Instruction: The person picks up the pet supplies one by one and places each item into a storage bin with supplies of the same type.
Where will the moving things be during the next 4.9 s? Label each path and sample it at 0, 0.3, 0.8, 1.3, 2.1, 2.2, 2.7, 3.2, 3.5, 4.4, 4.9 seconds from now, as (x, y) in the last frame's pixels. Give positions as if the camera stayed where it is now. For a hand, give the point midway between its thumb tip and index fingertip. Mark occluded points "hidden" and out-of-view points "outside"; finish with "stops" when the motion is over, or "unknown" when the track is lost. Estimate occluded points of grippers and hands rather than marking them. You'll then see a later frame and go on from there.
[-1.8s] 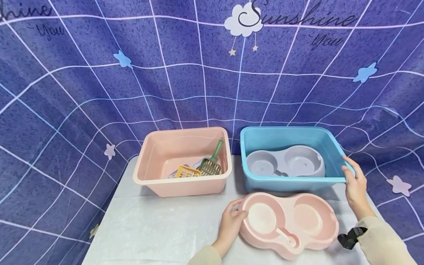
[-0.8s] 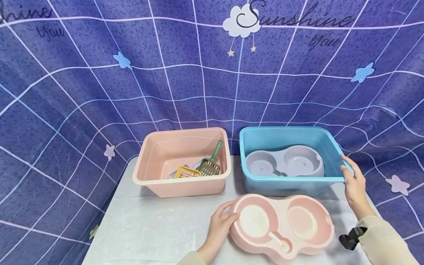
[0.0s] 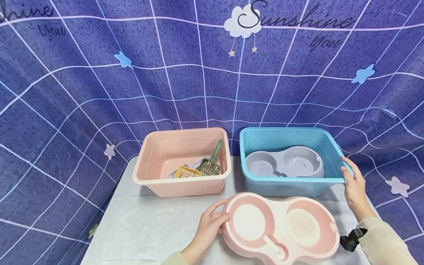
pink double pet bowl: (280, 227) (282, 228) (284, 223) (281, 205) (284, 184) (285, 181) (288, 168) (291, 160) (292, 159) (290, 150) (293, 145)
left hand: (224, 208) (224, 206) (222, 201) (218, 186) (221, 166) (221, 163) (227, 151) (232, 143) (235, 141) (238, 135) (243, 130)

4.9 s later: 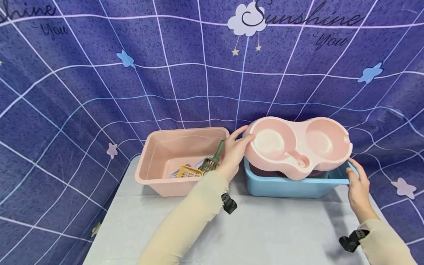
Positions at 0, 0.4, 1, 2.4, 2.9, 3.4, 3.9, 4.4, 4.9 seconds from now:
pink double pet bowl: (297, 146) (297, 142) (296, 142) (294, 152) (294, 153) (293, 154) stops
left hand: (247, 130) (250, 125) (253, 125) (254, 135) (255, 137) (253, 145) (251, 147) (248, 149) (246, 153)

